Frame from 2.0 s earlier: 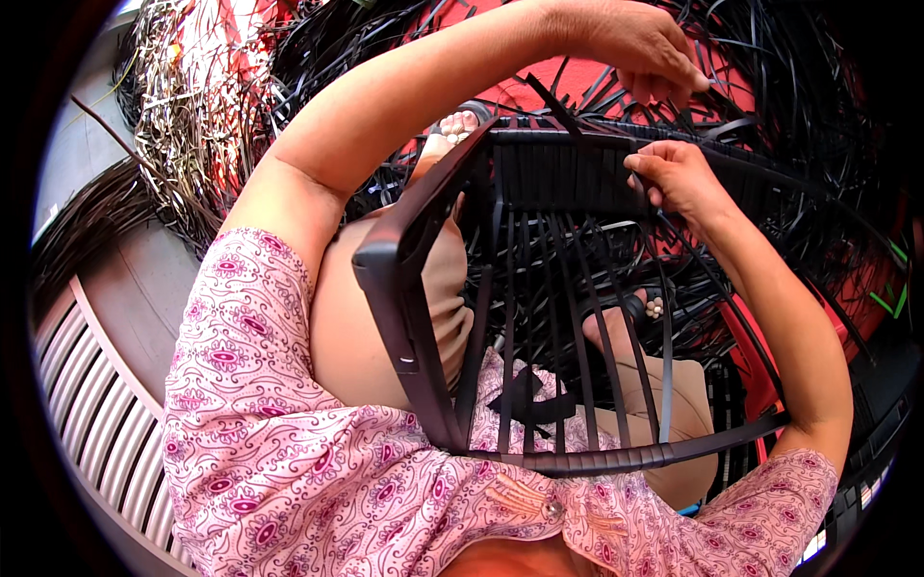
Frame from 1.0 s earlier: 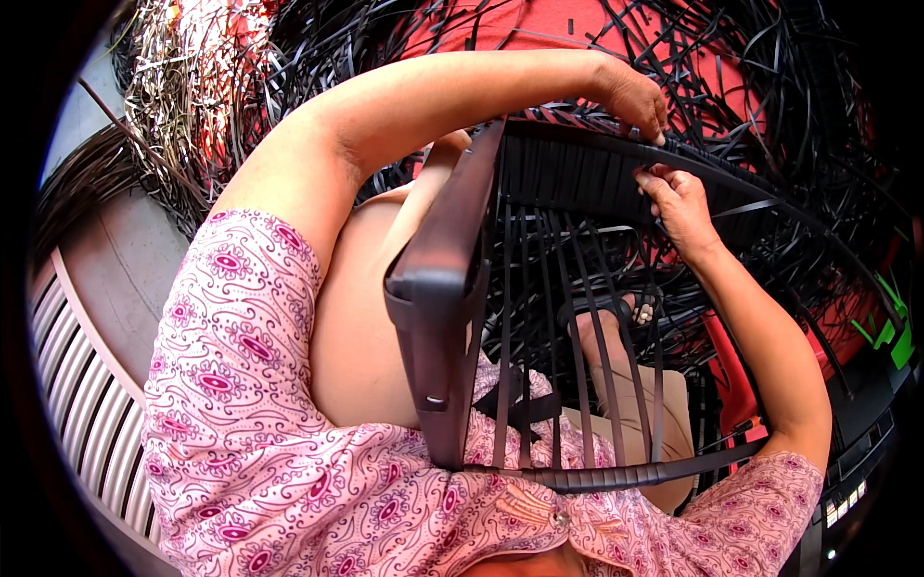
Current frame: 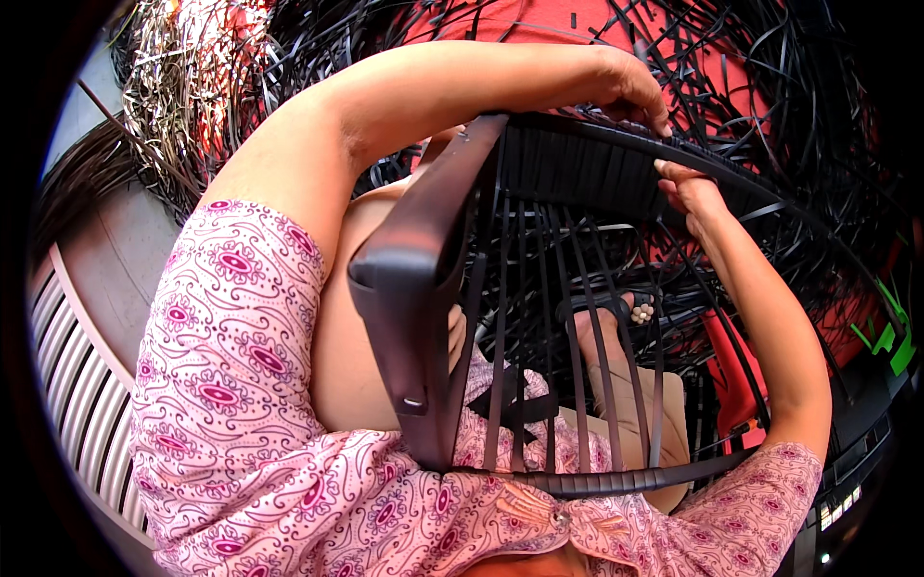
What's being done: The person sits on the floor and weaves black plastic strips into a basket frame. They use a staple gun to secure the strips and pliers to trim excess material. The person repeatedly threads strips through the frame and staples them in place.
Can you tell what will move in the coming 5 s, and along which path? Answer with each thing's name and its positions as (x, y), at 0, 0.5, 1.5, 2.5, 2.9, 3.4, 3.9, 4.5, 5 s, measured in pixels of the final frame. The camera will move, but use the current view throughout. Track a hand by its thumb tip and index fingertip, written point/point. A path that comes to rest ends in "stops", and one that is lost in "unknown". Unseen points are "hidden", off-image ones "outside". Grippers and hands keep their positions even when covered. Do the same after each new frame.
black plastic weaving strip: (664, 156) (704, 145) (672, 166) (689, 130) (717, 132) (680, 198) (677, 196) (671, 191) (675, 164)
left hand: (665, 132)/(654, 122) (701, 146)/(683, 123) (680, 141)/(657, 135) (688, 138)/(670, 127) (672, 140)/(669, 134) (670, 133)/(667, 134) (674, 135)/(682, 139) (673, 131)/(683, 142) (685, 146)/(659, 136)
right hand: (656, 160)/(660, 164) (694, 158)/(674, 194) (663, 161)/(655, 165) (665, 194)/(671, 222) (721, 123)/(710, 169) (674, 184)/(669, 202) (671, 185)/(667, 201) (667, 176)/(661, 187) (662, 145)/(658, 149)

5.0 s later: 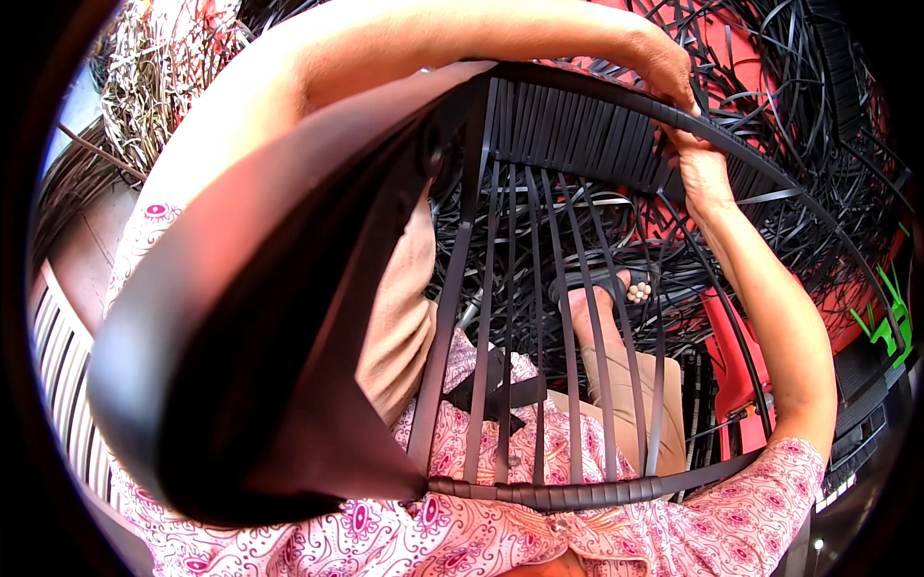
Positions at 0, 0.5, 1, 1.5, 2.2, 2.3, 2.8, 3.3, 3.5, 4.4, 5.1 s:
black metal basket frame: (577, 288) (591, 283) (633, 294) (709, 249) (714, 91) (693, 97) (682, 99) stops
black plastic weaving strip: (676, 137) (686, 128) (733, 144) (835, 94) (750, 70) (720, 79) (718, 71) (701, 95) (695, 103) (683, 85) (669, 110)
left hand: (687, 118)/(658, 107) (682, 122)/(666, 112) (706, 134)/(685, 121) (807, 85)/(781, 73) (745, 64)/(722, 53) (720, 70)/(696, 64) (701, 74)/(684, 62) (684, 53)/(696, 55) (686, 68)/(692, 68) (680, 78)/(676, 78) (673, 106)/(656, 117)
right hand: (661, 116)/(657, 120) (672, 108)/(666, 109) (764, 157)/(749, 156) (857, 121)/(851, 122) (775, 76)/(768, 72) (753, 84)/(746, 80) (735, 53)/(707, 92) (712, 103)/(693, 111) (698, 116)/(679, 121) (682, 89)/(672, 87) (683, 94)/(676, 106)

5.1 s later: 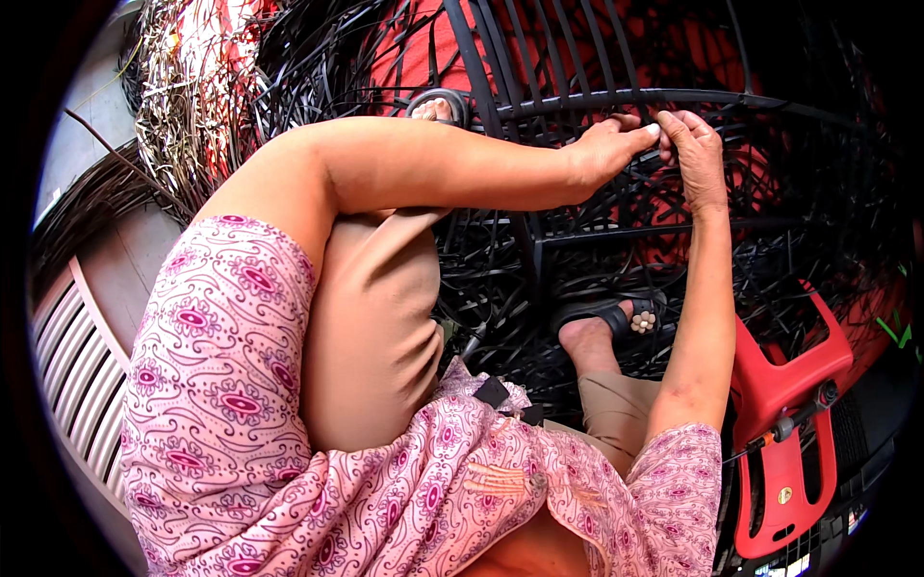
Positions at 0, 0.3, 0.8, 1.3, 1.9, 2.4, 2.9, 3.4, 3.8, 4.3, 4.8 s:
black metal basket frame: (650, 113) (650, 113) (650, 113) (650, 113) (650, 113) (650, 113) (666, 107) stops
gray pneumatic staple gun: (808, 405) (808, 405) (808, 405) (812, 401) (832, 432) (732, 191) (700, 157) (697, 156) (703, 158) (831, 318) (800, 404)
black plastic weaving strip: (653, 130) (671, 120) (664, 142) (654, 126) (665, 116) (676, 125) (674, 123) (672, 123) (668, 120) (672, 135) (673, 162)
left hand: (654, 124)/(642, 140) (674, 105)/(675, 141) (657, 108)/(666, 137) (650, 102)/(651, 127) (665, 109)/(668, 137) (676, 119)/(676, 148) (679, 123)/(680, 142) (677, 120)/(678, 138) (673, 123)/(672, 143) (670, 119)/(673, 147) (666, 159)/(655, 180)
right hand: (665, 111)/(660, 125) (666, 115)/(655, 128) (666, 151)/(657, 157) (807, 396)/(820, 414) (821, 419)/(831, 422) (719, 243)/(732, 235) (701, 212)/(716, 202) (699, 206)/(713, 202) (693, 206)/(704, 195) (818, 341)/(826, 316) (793, 396)/(804, 408)

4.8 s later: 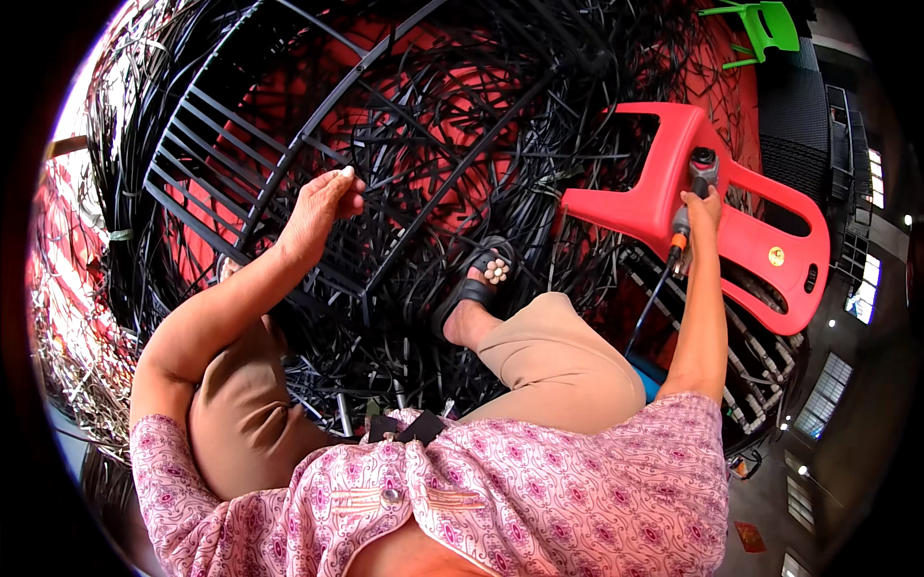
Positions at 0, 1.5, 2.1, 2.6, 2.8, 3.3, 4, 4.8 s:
black metal basket frame: (354, 108) (354, 108) (354, 108) (354, 108) (354, 108) (354, 108) (348, 146) (366, 68)
purple-handled snips: hidden (239, 144) (277, 167) (255, 151) (260, 153) (267, 154) (705, 235) (768, 347)
black plastic weaving strip: (344, 166) (306, 158) (316, 137) (289, 120) (287, 122) (287, 94) hidden hidden
left hand: (347, 166)/(360, 185) (355, 122)/(415, 137) (336, 175)/(347, 153) (295, 117)/(299, 112) (295, 117)/(296, 110) (285, 91)/(286, 84) (365, 362)/(361, 331) (266, 369)/(240, 342)
right hand: (687, 189)/(711, 186) (414, 138)/(409, 107) (422, 144)/(442, 100) (369, 126)/(350, 84) (364, 128)/(337, 90) (372, 128)/(343, 93) (727, 204)/(731, 218) (551, 47)/(547, 70)

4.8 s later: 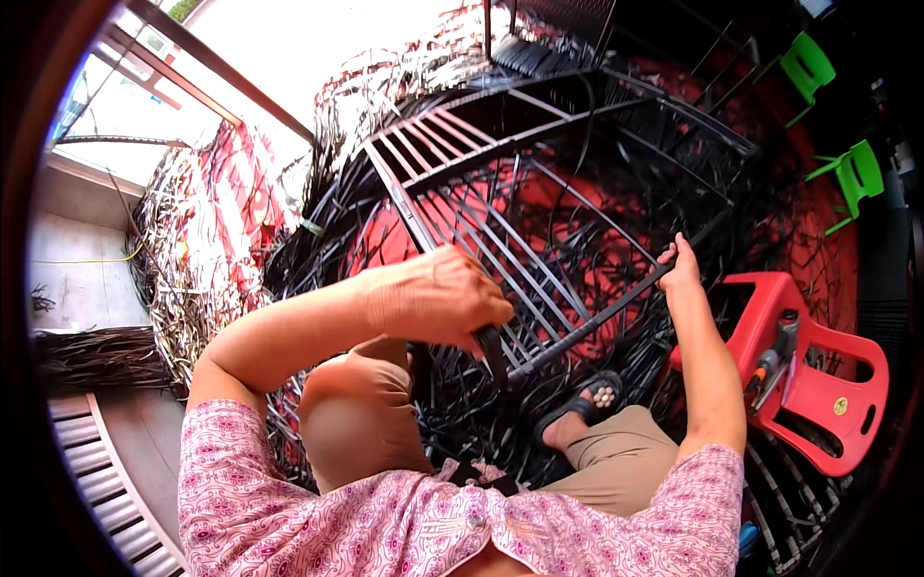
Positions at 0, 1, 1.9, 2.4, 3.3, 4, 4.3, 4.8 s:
black metal basket frame: (556, 209) (553, 294) (479, 356) (480, 360) (460, 369) (472, 357) (453, 358) (444, 364)
black plastic weaving strip: hidden hidden (464, 298) (471, 257) (449, 322) (569, 460) (491, 339) (441, 303)
left hand: (469, 340)/(472, 313) (385, 277)/(380, 205) (448, 302)/(445, 267) (456, 312)/(465, 292) (460, 316)/(467, 280) (458, 276)/(468, 247) (451, 287)/(464, 260) (454, 300)/(467, 271)
right hand: (677, 219)/(673, 237) (686, 222)/(668, 236) (482, 274)/(484, 261) (483, 207)/(479, 192) (504, 291)/(472, 274) (558, 453)/(566, 452) (520, 564)/(476, 534) (464, 295)/(455, 298)

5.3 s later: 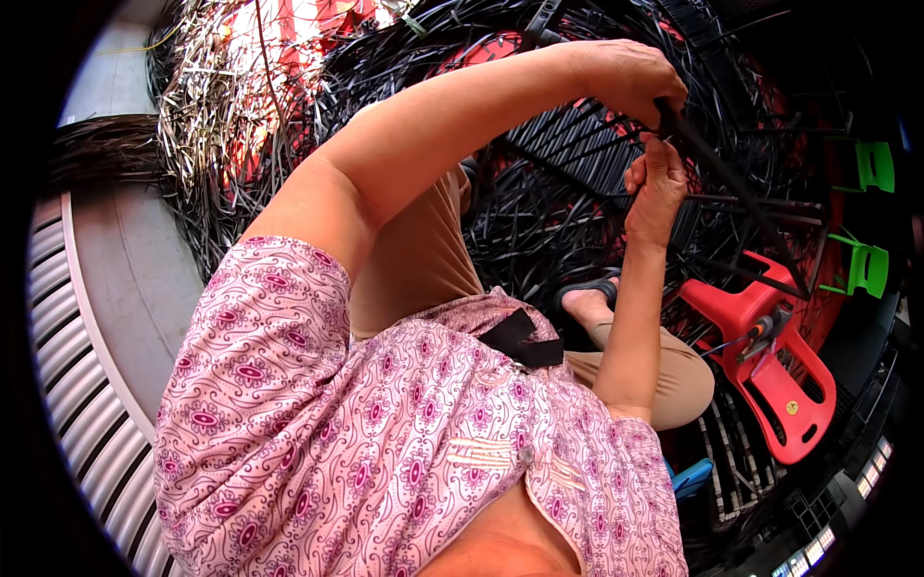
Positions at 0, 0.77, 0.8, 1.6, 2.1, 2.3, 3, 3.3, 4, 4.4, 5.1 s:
black plastic weaving strip: (650, 133) (701, 142) (699, 135) (681, 115) (771, 222) (738, 233) (665, 164) (662, 140) (602, 214) (586, 220) (684, 122)
left hand: (657, 124)/(661, 114) (661, 131)/(661, 111) (662, 132)/(662, 111) (657, 146)/(658, 117) (660, 126)/(680, 111) (664, 119)/(687, 106) (660, 124)/(684, 111) (661, 126)/(679, 117) (663, 128)/(655, 106) (674, 127)/(669, 106) (666, 140)/(665, 111)
right hand: (656, 139)/(643, 136) (724, 131)/(717, 127) (727, 119)/(718, 117) (689, 99)/(699, 75) (878, 403)/(907, 358) (810, 424)/(822, 402) (701, 174)/(685, 167) (670, 139)/(657, 139) (585, 231)/(578, 240) (546, 274)/(548, 270) (659, 107)/(655, 121)

